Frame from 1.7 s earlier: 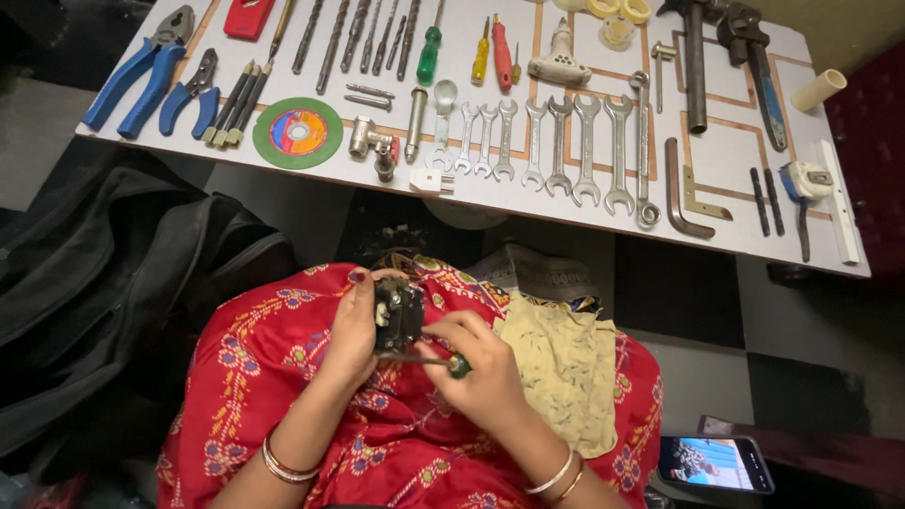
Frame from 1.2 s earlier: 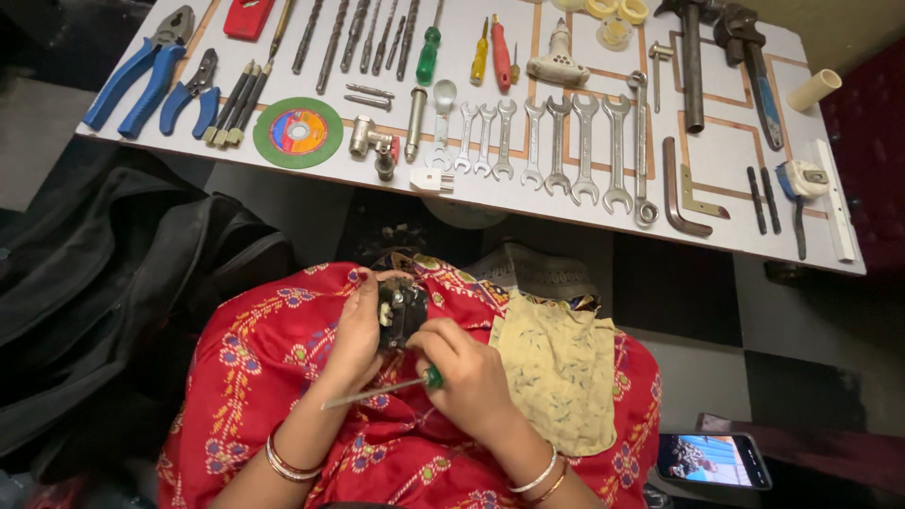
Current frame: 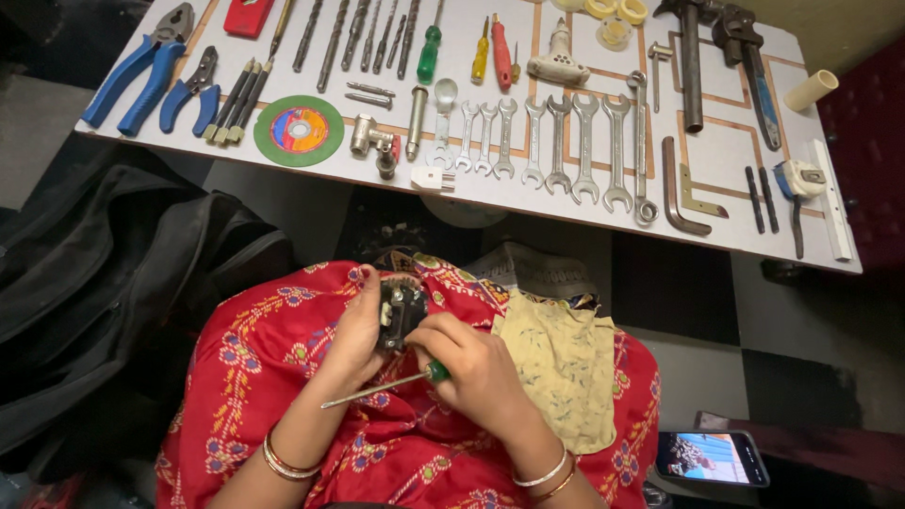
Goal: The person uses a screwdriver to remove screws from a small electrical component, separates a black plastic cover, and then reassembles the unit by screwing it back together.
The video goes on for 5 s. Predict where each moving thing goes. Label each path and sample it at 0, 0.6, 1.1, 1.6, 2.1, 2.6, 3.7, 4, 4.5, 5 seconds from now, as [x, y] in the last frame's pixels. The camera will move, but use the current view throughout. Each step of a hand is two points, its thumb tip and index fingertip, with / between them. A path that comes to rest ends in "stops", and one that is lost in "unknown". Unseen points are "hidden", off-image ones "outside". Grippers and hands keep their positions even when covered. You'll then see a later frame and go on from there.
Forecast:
small black electrical contactor: [399, 314] [399, 313] [393, 316] [410, 318] [423, 328] [424, 331] [385, 314] stops
green-handled screwdriver: [420, 376] [422, 370] [530, 344] [561, 345] [477, 336] [478, 339] [501, 369] stops
black plastic cover: [413, 314] [412, 313] [404, 319] [422, 321] [437, 333] [439, 334] [399, 319] stops
left hand: [364, 269]/[410, 282] [362, 267]/[405, 282] [366, 266]/[416, 289] [374, 267]/[422, 284] [397, 293]/[423, 292] [396, 288]/[427, 296] [350, 263]/[399, 278] stops
right hand: [420, 353]/[415, 338] [415, 347]/[417, 334] [517, 360]/[512, 347] [532, 359]/[528, 348] [440, 352]/[449, 338] [446, 349]/[457, 342] [514, 393]/[520, 376] stops

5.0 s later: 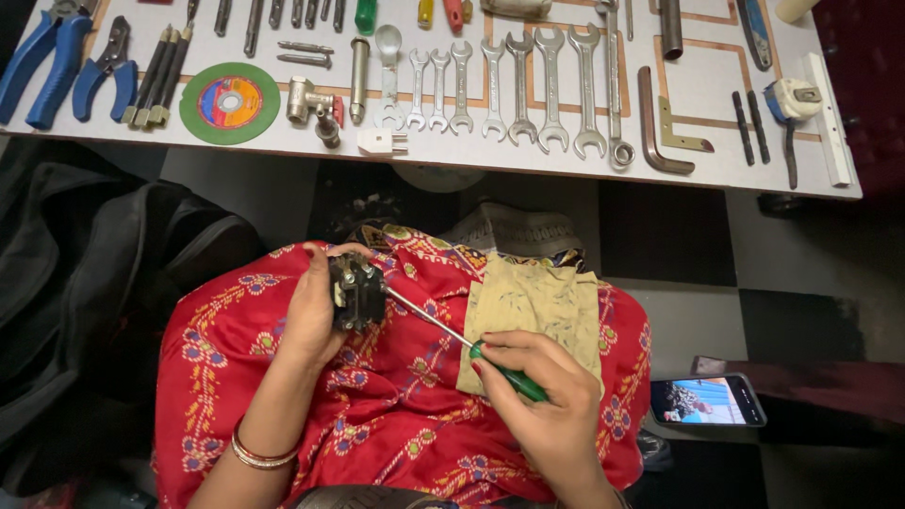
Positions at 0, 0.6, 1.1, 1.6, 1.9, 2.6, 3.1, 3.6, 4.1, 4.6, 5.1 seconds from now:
small black electrical contactor: [356, 293] [347, 290] [354, 294] [352, 297] [346, 292] [346, 292] [341, 288] [331, 285] [323, 280] [323, 278] [339, 286]
green-handled screwdriver: [468, 344] [463, 347] [473, 347] [465, 351] [460, 340] [462, 355] [463, 338] [461, 318] [450, 310] [446, 313] [462, 336]
black plastic cover: [372, 297] [364, 297] [370, 302] [368, 305] [361, 300] [363, 300] [358, 295] [350, 291] [342, 287] [342, 284] [356, 293]
left hand: [307, 245]/[365, 254] [295, 251]/[353, 251] [318, 253]/[358, 259] [309, 253]/[358, 258] [298, 251]/[350, 255] [298, 252]/[351, 254] [292, 250]/[346, 253] [276, 243]/[336, 245] [266, 241]/[326, 241] [263, 240]/[323, 238] [284, 251]/[342, 248]
right hand: [482, 367]/[487, 351] [526, 347]/[501, 316] [490, 371]/[489, 347] [501, 350]/[486, 329] [474, 362]/[489, 322] [488, 357]/[486, 317] [516, 344]/[522, 297] [510, 352]/[520, 315] [515, 351]/[526, 320] [518, 350]/[520, 303] [471, 348]/[464, 329]

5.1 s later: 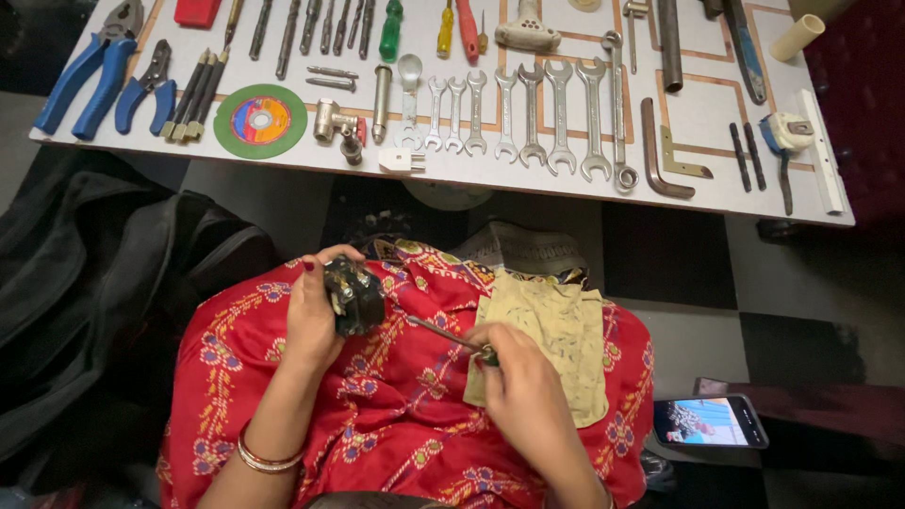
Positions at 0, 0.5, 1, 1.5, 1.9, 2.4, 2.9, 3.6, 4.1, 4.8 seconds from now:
small black electrical contactor: [353, 296] [376, 307] [379, 308] [381, 310] [382, 312] [376, 310] [395, 316] [390, 315] [364, 308] [359, 295]
green-handled screwdriver: [471, 346] [448, 328] [446, 330] [440, 328] [442, 331] [509, 326] [533, 330] [458, 339] [508, 349] [514, 351]
black plastic cover: [369, 303] [393, 320] [396, 321] [397, 322] [398, 324] [391, 321] [407, 326] [409, 320] [457, 353] [469, 342]
left hand: [303, 260]/[357, 259] [335, 282]/[382, 272] [338, 276]/[386, 272] [340, 276]/[386, 273] [341, 277]/[389, 275] [334, 267]/[385, 273] [360, 269]/[405, 282] [348, 274]/[399, 279] [326, 259]/[383, 275] [328, 261]/[380, 267]
right hand: [479, 358]/[473, 339] [418, 326]/[417, 320] [416, 327]/[424, 315] [417, 320]/[424, 316] [417, 321]/[423, 313] [500, 340]/[500, 331] [506, 338]/[512, 317] [423, 347]/[439, 328] [468, 360]/[461, 324] [492, 343]/[471, 321]

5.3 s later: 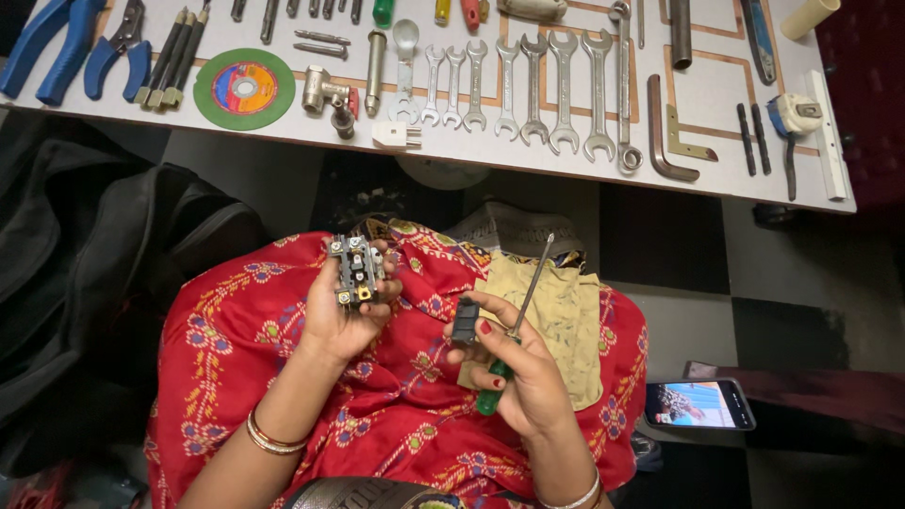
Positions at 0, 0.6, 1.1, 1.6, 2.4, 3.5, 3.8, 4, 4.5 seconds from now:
small black electrical contactor: [356, 270] [362, 283] [365, 298] [363, 288] [382, 289] [388, 289] stops
green-handled screwdriver: [515, 331] [515, 330] [508, 332] [483, 334] [431, 305] [423, 310] [418, 308] [418, 314] [410, 327]
black plastic cover: [465, 321] [459, 316] [452, 323] [438, 323] [392, 298] stops
left hand: [334, 243]/[381, 245] [328, 239]/[387, 256] [329, 240]/[389, 270] [330, 239]/[389, 262] [354, 243]/[400, 269] [352, 247]/[394, 275] [352, 250]/[393, 263] [353, 252]/[396, 263] [352, 253]/[398, 257]
right hand: [489, 330]/[473, 296] [465, 350]/[468, 290] [456, 358]/[457, 296] [436, 357]/[454, 297] [399, 329]/[404, 277] [415, 331]/[405, 283] [425, 327]/[406, 281] [421, 326]/[406, 281] [425, 335]/[408, 291]

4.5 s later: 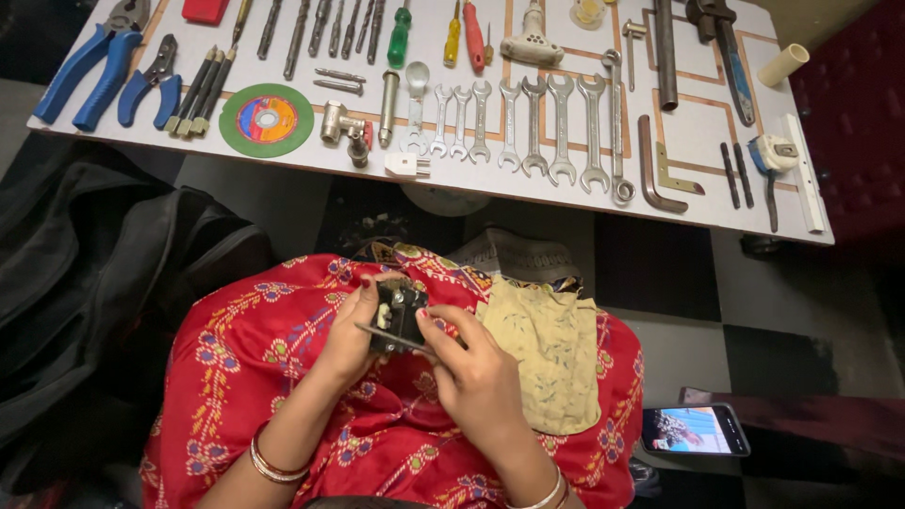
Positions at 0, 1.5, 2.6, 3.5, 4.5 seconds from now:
small black electrical contactor: [397, 317] [402, 329] [399, 308] [387, 291] [383, 296]
green-handled screwdriver: [421, 348] [464, 368] [441, 362] [482, 321] [452, 333]
black plastic cover: [410, 322] [415, 340] [419, 315] [399, 289] [397, 295]
left hand: [364, 277]/[407, 281] [368, 287]/[419, 293] [359, 275]/[408, 277] [355, 264]/[398, 276] [345, 272]/[378, 262]
right hand: [434, 357]/[421, 313] [432, 347]/[436, 335] [420, 342]/[442, 305] [474, 333]/[473, 281] [432, 340]/[442, 295]

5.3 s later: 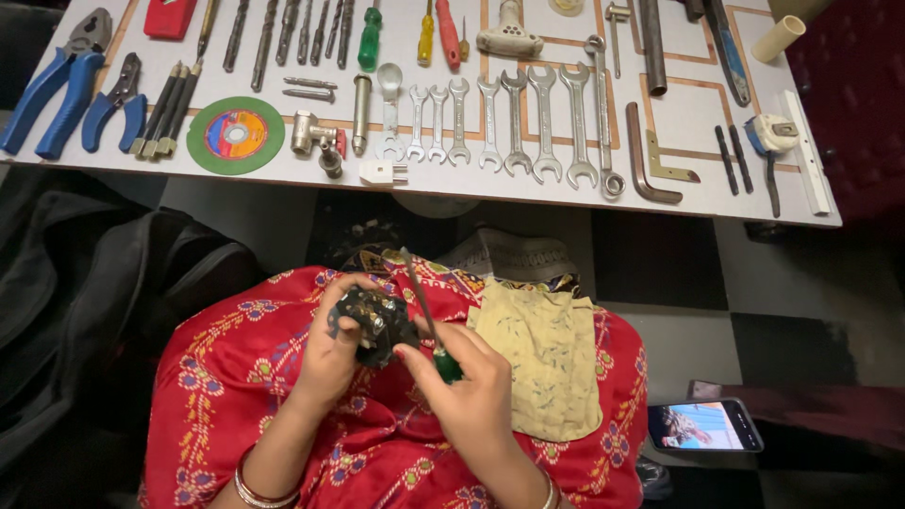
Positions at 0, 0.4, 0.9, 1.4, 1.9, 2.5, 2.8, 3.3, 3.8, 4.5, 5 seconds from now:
small black electrical contactor: [373, 325] [370, 326] [373, 330] [382, 331] [378, 332] [385, 355] [393, 324] [390, 323] [395, 321] [390, 328] [393, 334]
green-handled screwdriver: [437, 345] [427, 346] [428, 354] [445, 320] [446, 338] [449, 343] [466, 330] [448, 350] [451, 326] [476, 333] [444, 360]
black plastic cover: [397, 336] [396, 336] [397, 338] [398, 334] [392, 338] [369, 355] [390, 305] [401, 319] [416, 317] [422, 330] [414, 338]
left hand: [346, 324]/[371, 287] [348, 323]/[372, 289] [351, 319]/[380, 290] [359, 295]/[394, 295] [365, 293]/[410, 313] [324, 280]/[420, 311] [378, 345]/[391, 276] [394, 356]/[394, 291] [413, 348]/[409, 291] [402, 362]/[395, 298] [405, 365]/[403, 311]
right hand: [403, 352]/[417, 325] [398, 350]/[416, 330] [400, 357]/[419, 340] [394, 348]/[411, 315] [406, 356]/[412, 299] [406, 382]/[406, 323] [409, 352]/[422, 304] [401, 343]/[410, 301] [416, 332]/[419, 297] [430, 356]/[436, 315] [416, 366]/[417, 337]

